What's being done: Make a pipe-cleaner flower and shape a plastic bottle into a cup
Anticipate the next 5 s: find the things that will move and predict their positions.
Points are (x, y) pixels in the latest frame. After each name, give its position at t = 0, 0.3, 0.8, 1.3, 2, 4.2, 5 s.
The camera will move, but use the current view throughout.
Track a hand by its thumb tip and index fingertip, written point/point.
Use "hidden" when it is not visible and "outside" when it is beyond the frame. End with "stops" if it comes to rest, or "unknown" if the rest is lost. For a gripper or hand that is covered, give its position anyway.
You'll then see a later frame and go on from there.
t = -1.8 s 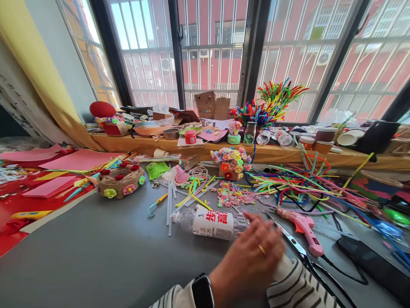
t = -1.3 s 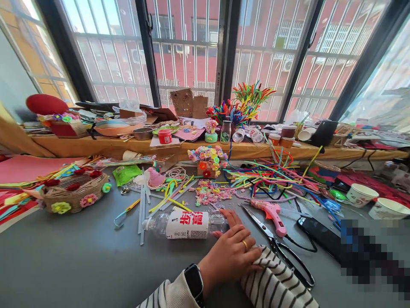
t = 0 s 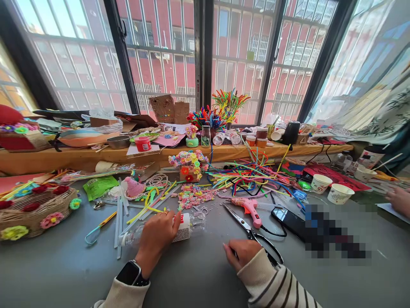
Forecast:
clear plastic bottle with red and white label: (165, 230) (166, 231) (168, 237) (169, 237) (170, 235) (173, 223) (181, 232)
large black-handled scissors: (250, 232) (250, 232) (250, 232) (250, 232) (252, 234) (232, 265) (234, 264)
left hand: (180, 215)/(173, 221) (180, 215)/(173, 221) (182, 223)/(176, 228) (182, 222)/(176, 228) (182, 219)/(175, 226) (186, 227)/(179, 205) (192, 238)/(187, 212)
right hand: (227, 243)/(233, 255) (219, 245)/(223, 255) (197, 239)/(195, 218) (197, 238)/(192, 219) (263, 256)/(260, 242) outside/(233, 297) (242, 297)/(236, 290)

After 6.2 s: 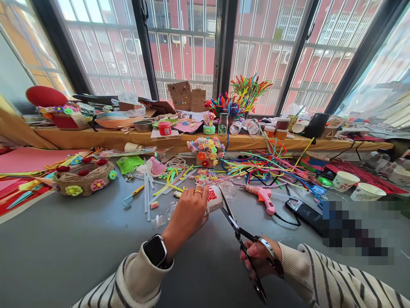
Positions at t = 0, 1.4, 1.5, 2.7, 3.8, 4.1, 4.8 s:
clear plastic bottle with red and white label: (200, 203) (199, 211) (199, 211) (199, 205) (200, 209) (198, 208) (199, 202)
left hand: (205, 210)/(208, 188) (204, 210)/(213, 199) (205, 210)/(213, 199) (206, 215)/(205, 191) (205, 220)/(208, 196) (204, 221)/(206, 195) (204, 212)/(205, 187)
right hand: (247, 254)/(245, 257) (245, 246)/(245, 262) (244, 245)/(245, 261) (242, 256)/(241, 259) (237, 257)/(240, 267) (243, 260)/(242, 265) (245, 249)/(238, 255)

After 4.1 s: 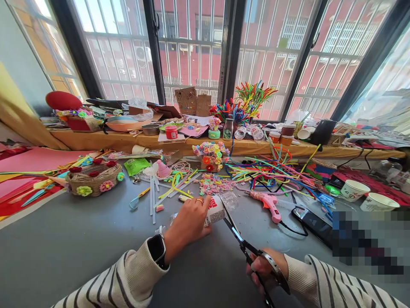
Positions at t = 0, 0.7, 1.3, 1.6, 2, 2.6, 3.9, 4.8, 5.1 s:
left hand: (209, 226)/(212, 200) (210, 217)/(211, 191) (211, 218)/(212, 195) (206, 218)/(208, 193) (208, 219)/(210, 194) (210, 221)/(212, 195) (211, 227)/(213, 201) (211, 224)/(212, 199) (208, 217)/(211, 192)
right hand: (249, 269)/(248, 274) (252, 257)/(244, 263) (249, 261)/(247, 268) (250, 267)/(246, 269) (249, 269)/(245, 269) (241, 257)/(243, 267) (242, 251)/(244, 273) (246, 258)/(243, 271) (247, 256)/(243, 264)

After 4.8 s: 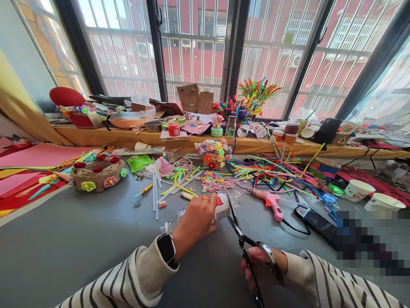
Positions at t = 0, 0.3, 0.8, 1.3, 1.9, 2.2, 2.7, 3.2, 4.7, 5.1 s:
clear plastic bottle with red and white label: (208, 210) (207, 203) (207, 201) (206, 196) (206, 196) (207, 197) (207, 204) (205, 204) (190, 193) (190, 201)
large black-handled scissors: (243, 239) (243, 234) (244, 232) (247, 235) (248, 235) (248, 234) (246, 238) (243, 239) (248, 234) (287, 219)
left hand: (213, 221)/(215, 197) (211, 214)/(214, 189) (212, 210)/(214, 186) (213, 204)/(210, 181) (213, 205)/(210, 181) (213, 207)/(211, 182) (212, 215)/(216, 188) (208, 212)/(214, 189) (195, 201)/(192, 184) (197, 207)/(193, 189)
right hand: (248, 255)/(245, 268) (249, 254)/(245, 261) (257, 257)/(244, 254) (261, 268)/(249, 264) (262, 264)/(248, 264) (261, 259)/(252, 264) (253, 273)/(249, 268) (246, 265)/(245, 266) (257, 251)/(255, 255) (296, 242)/(291, 231)

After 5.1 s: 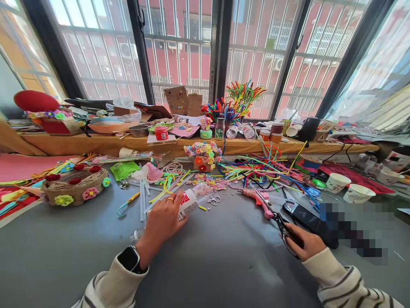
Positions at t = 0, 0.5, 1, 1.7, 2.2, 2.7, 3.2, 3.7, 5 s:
clear plastic bottle with red and white label: (178, 208) (190, 209) (213, 215) (241, 190) (269, 194) (304, 201) (347, 210) stops
large black-handled scissors: (276, 216) (238, 219) (237, 221) (237, 221) (240, 222) (240, 220) (239, 224) (246, 230) (330, 199)
left hand: (187, 213)/(183, 194) (198, 217)/(198, 195) (208, 221)/(221, 206) (218, 229)/(219, 207) (243, 227)/(246, 223) (244, 226)/(245, 222) (243, 227)/(243, 225) (245, 231)/(248, 225) (160, 206)/(162, 196)
right hand: (285, 238)/(280, 228) (246, 229)/(244, 219) (228, 239)/(226, 208) (239, 216)/(246, 204) (279, 216)/(288, 205) unknown

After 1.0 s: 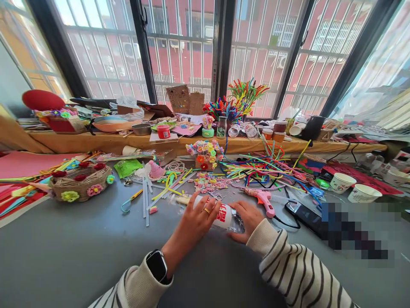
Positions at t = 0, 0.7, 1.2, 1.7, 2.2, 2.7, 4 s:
clear plastic bottle with red and white label: (214, 212) (243, 188) (270, 192) (306, 199) (350, 208) stops
large black-handled scissors: (238, 220) (238, 220) (241, 220) (241, 218) (240, 222) (247, 228) (333, 198)
left hand: (209, 218)/(222, 204) (219, 227)/(220, 205) (244, 225)/(247, 221) (245, 223)/(246, 220) (244, 225)/(244, 223) (246, 229)/(249, 223) (161, 203)/(164, 193)
right hand: (229, 236)/(227, 206) (240, 214)/(247, 202) (280, 214)/(290, 203) unknown

